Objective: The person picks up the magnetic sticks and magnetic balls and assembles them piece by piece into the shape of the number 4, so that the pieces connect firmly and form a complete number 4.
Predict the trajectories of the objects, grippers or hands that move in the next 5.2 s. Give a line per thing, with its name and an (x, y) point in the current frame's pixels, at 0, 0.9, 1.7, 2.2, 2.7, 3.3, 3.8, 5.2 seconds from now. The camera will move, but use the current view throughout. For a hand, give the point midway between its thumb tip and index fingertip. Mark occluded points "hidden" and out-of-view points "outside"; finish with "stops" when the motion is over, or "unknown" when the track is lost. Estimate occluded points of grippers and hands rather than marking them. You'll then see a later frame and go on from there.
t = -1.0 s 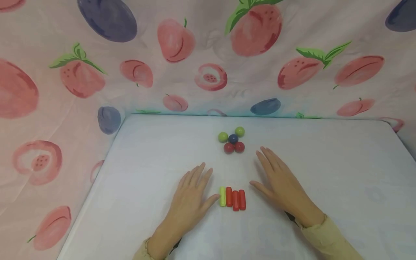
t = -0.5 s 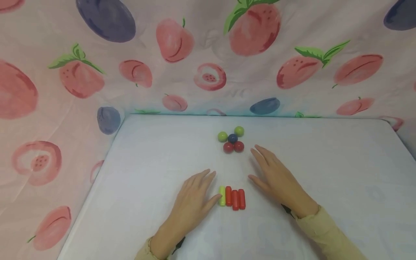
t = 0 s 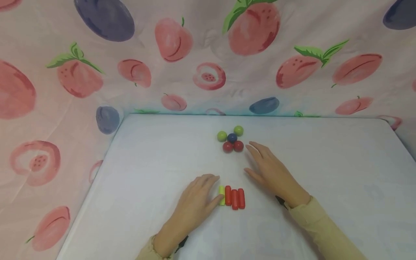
yellow-green magnetic stick: (222, 195) (222, 195) (222, 194) (221, 194) (218, 194) (218, 194) (218, 189) (221, 175)
red magnetic ball: (238, 146) (238, 146) (237, 147) (237, 146) (237, 146) (237, 146) (240, 147) (246, 157)
left hand: (222, 187) (227, 192) (226, 194) (225, 195) (222, 194) (222, 193) (222, 188) (225, 174)
right hand: (247, 159) (240, 152) (237, 149) (238, 147) (237, 147) (237, 148) (239, 148) (244, 160)

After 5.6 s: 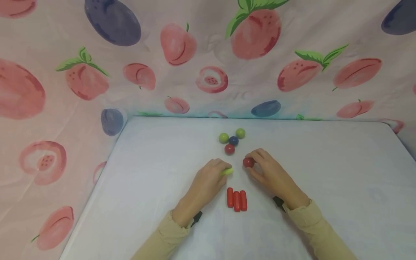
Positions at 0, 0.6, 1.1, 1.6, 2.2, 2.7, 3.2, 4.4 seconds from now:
yellow-green magnetic stick: (226, 172) (228, 169) (229, 168) (230, 169) (231, 169) (234, 168) (237, 168) (238, 170)
left hand: (230, 172) (232, 170) (233, 169) (234, 170) (232, 170) (225, 166) (226, 156) (230, 149)

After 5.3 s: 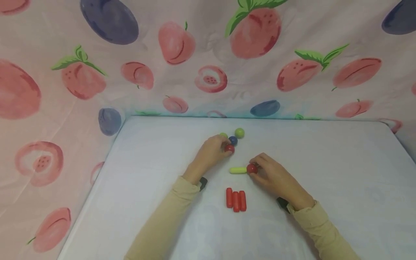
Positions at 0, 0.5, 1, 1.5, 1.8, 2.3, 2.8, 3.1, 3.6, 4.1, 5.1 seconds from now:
red magnetic ball: (229, 149) (228, 150) (227, 150) (222, 155) (220, 158) (220, 162) (219, 165) stops
left hand: (232, 148) (232, 149) (231, 150) (225, 154) (223, 157) (222, 163) (221, 166) stops
right hand: (251, 171) (251, 170) (251, 170) (251, 169) (250, 169) (247, 168) (246, 168) (244, 170) (244, 171) (241, 179) (236, 203)

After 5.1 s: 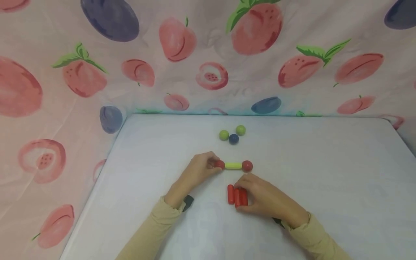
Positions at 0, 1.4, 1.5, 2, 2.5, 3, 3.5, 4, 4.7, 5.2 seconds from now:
red magnetic stick: (237, 198) (237, 182) (236, 180) (232, 172) (230, 163) (227, 157) (224, 156) stops
right hand: (237, 199) (236, 184) (235, 181) (232, 174) (230, 165) (227, 158) (225, 157) stops

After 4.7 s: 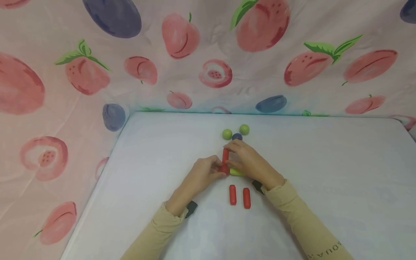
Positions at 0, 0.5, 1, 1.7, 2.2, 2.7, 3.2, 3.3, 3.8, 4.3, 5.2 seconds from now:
red magnetic stick: (226, 156) (225, 156) (225, 156) (225, 157) (223, 156) (219, 155) stops
red magnetic stick: (247, 198) (247, 198) (247, 198) (247, 198) (247, 198) (247, 198) (247, 198) (247, 198) (247, 198) (247, 198) (248, 187)
right hand: (226, 157) (226, 157) (226, 157) (229, 158) (234, 166) (239, 175) (243, 183) (244, 185) (247, 196) (246, 200) (247, 187)

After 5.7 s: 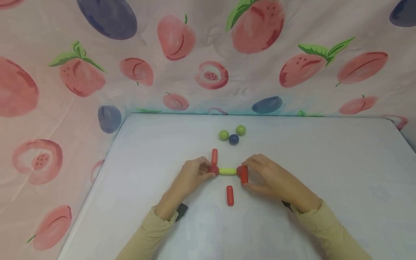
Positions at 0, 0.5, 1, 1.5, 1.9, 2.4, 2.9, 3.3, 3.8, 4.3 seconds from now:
red magnetic stick: (244, 175) (245, 164) (244, 160) (243, 158) (243, 157) (243, 159) stops
right hand: (245, 177) (245, 167) (244, 162) (244, 160) (243, 160) (242, 161) (242, 162) (242, 162) (241, 161) (239, 150)

